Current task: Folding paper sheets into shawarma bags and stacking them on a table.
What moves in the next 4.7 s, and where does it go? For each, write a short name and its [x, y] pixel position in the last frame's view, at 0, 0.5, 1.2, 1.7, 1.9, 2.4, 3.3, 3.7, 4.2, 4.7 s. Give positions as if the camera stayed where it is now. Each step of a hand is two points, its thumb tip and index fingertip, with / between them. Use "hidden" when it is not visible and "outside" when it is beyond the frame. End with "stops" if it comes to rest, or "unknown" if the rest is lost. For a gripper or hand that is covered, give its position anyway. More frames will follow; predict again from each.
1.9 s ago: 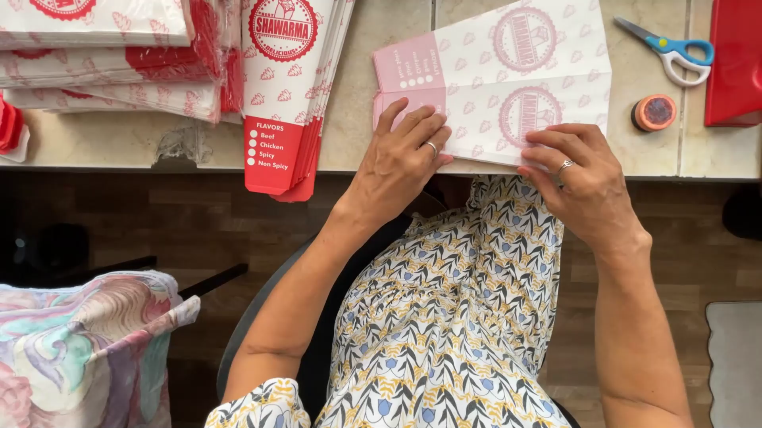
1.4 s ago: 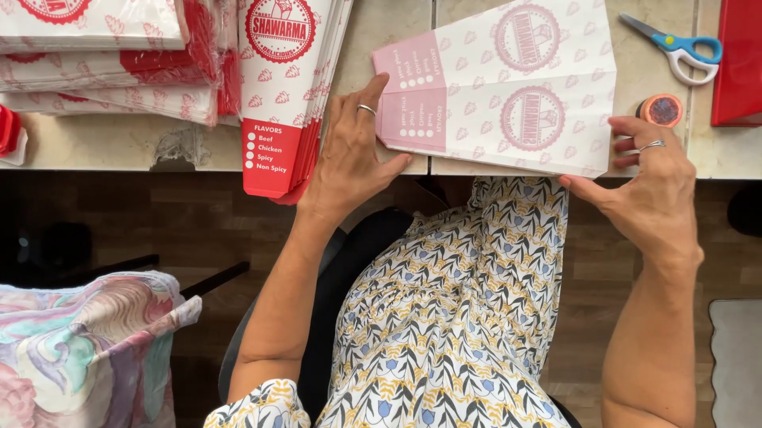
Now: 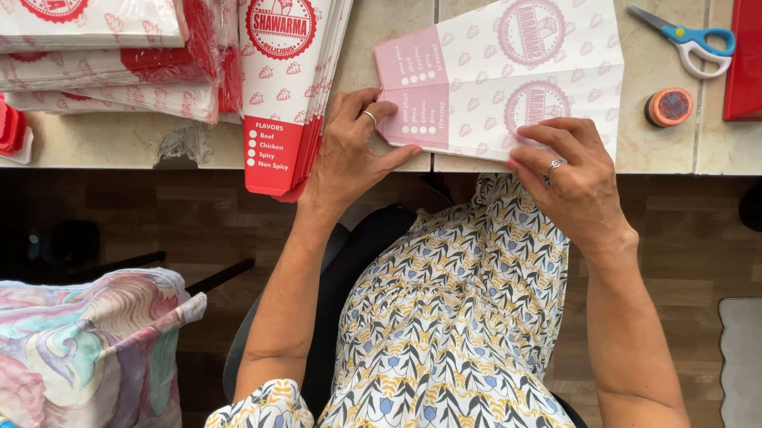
right hand: [508, 154]/[516, 151] [509, 152]/[514, 149] [516, 142]/[521, 145] [518, 138]/[522, 145] [517, 140]/[522, 147] [504, 146]/[516, 146] [500, 144]/[507, 148] [458, 142]/[470, 141] stops

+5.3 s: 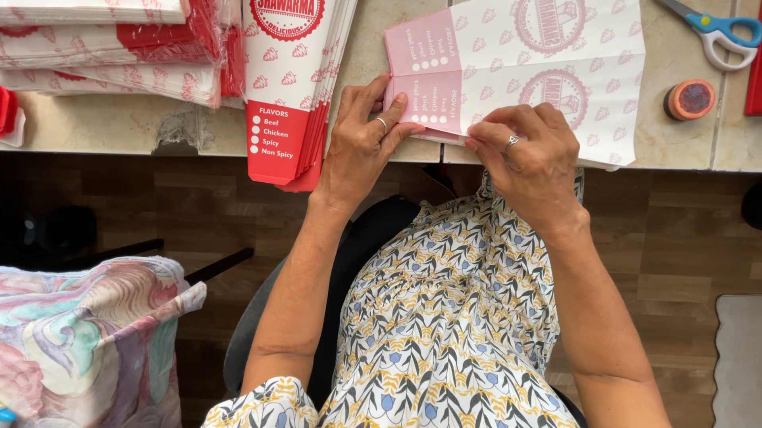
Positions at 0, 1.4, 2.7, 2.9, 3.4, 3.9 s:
left hand: [418, 128]/[405, 96] [409, 132]/[396, 94] [408, 112]/[403, 114] [409, 111]/[402, 115] [403, 110]/[379, 93] [436, 134]/[439, 130]

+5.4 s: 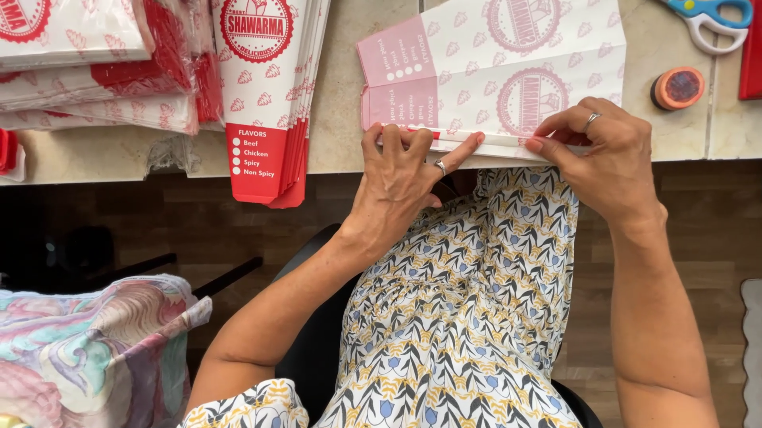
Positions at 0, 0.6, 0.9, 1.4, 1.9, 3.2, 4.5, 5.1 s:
small orange tape roll: [679, 88] [679, 88] [679, 88] [678, 84] [588, 147] [451, 137] hidden hidden
left hand: [438, 205]/[480, 135] [438, 203]/[480, 135] [438, 200]/[481, 135] [443, 199]/[482, 133] [439, 190]/[476, 133] [453, 164]/[430, 116] [442, 134]/[441, 128] [357, 116]/[361, 94]
right hand: [527, 138]/[541, 132] [554, 138]/[572, 140] [567, 140]/[586, 137] [655, 91]/[684, 91] [570, 154]/[586, 137] [432, 162]/[461, 99] [483, 150]/[486, 141] [477, 135]/[487, 140]

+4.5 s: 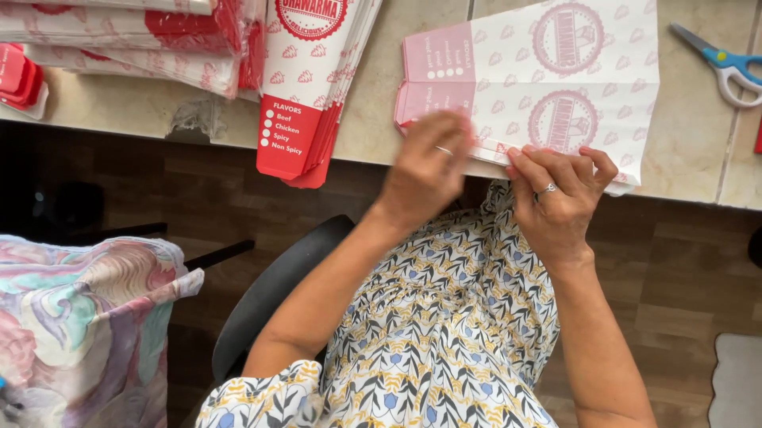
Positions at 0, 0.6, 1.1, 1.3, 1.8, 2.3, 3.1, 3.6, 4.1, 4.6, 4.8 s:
red and white shawarma paper sheet: [536, 88] [534, 85] [534, 76] [535, 72] [530, 77] [534, 96] [532, 109] stops
left hand: [473, 136]/[474, 130] [394, 107]/[403, 84] [484, 167]/[492, 156] [501, 166]/[504, 131] [502, 166]/[496, 130] [502, 166]/[497, 129] [448, 115]/[445, 123] [440, 101]/[444, 118] [439, 100]/[448, 114] [443, 109]/[444, 123] [461, 122]/[488, 118]
right hand: [509, 158]/[513, 150] [505, 143]/[515, 148] [505, 138]/[518, 145] [507, 131]/[519, 137] outside [521, 115]/[527, 114] [527, 141]/[527, 144] [575, 155]/[576, 158] [577, 158]/[581, 156] [580, 156]/[581, 159] [584, 154]/[583, 161]

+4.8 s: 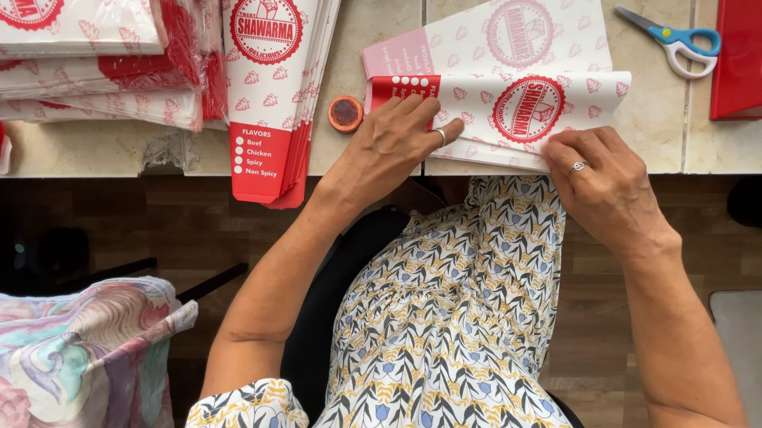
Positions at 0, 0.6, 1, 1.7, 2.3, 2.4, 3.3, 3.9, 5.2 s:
small orange tape roll: [345, 113] [345, 113] [345, 113] [474, 97] [537, 77] [597, 78] [595, 128] [501, 86] [433, 76]
left hand: [430, 129]/[455, 122] [485, 184]/[478, 125] [429, 160]/[487, 125] [433, 159]/[483, 130] [417, 159]/[484, 129] [421, 157]/[484, 128] [421, 161]/[485, 131] [421, 161]/[484, 131] [482, 189]/[487, 129]
right hand: [551, 146]/[551, 153] [509, 186]/[527, 149] [486, 113]/[496, 110] [465, 109]/[462, 93] [529, 88]/[526, 63] [581, 86]/[590, 61] [573, 135]/[590, 111] [484, 99]/[490, 71] [424, 96]/[418, 75]

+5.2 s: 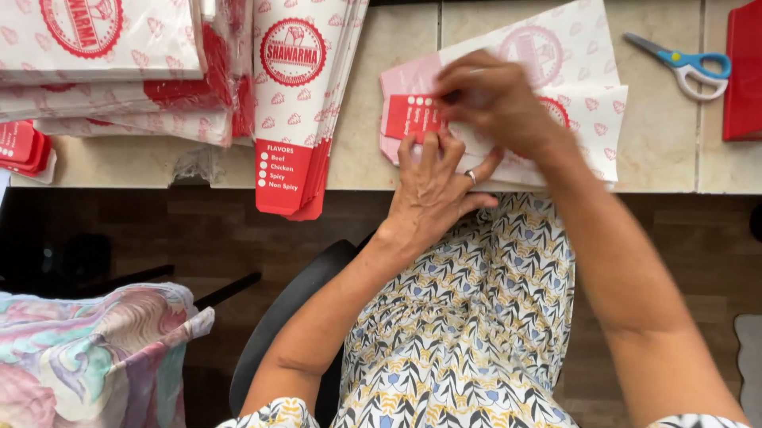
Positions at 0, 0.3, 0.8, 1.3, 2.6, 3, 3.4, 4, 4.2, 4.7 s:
red and white shawarma paper sheet: [514, 125] [513, 125] [502, 105] [301, 89] [295, 91] stops
small orange tape roll: [450, 95] [658, 109] [676, 121] [673, 121] [682, 126] stops
pink and white shawarma paper sheet: [524, 57] [524, 57] [524, 57] [524, 57] [507, 100] stops
left hand: [497, 202]/[502, 145] [443, 165]/[501, 142] [462, 118]/[508, 99] [305, 140]/[268, 133] [413, 161]/[388, 100] [412, 161]/[392, 103] [420, 164]/[398, 129] [419, 166]/[398, 129] [419, 164]/[398, 130] [417, 152]/[400, 133]
right hand: [441, 114]/[436, 94] [639, 109]/[650, 94] [648, 118]/[676, 103] [649, 120]/[677, 107] [571, 189]/[613, 134] [571, 188]/[612, 141] [514, 174]/[520, 166] [512, 168]/[519, 165] [514, 165]/[519, 163] [497, 172]/[507, 162]

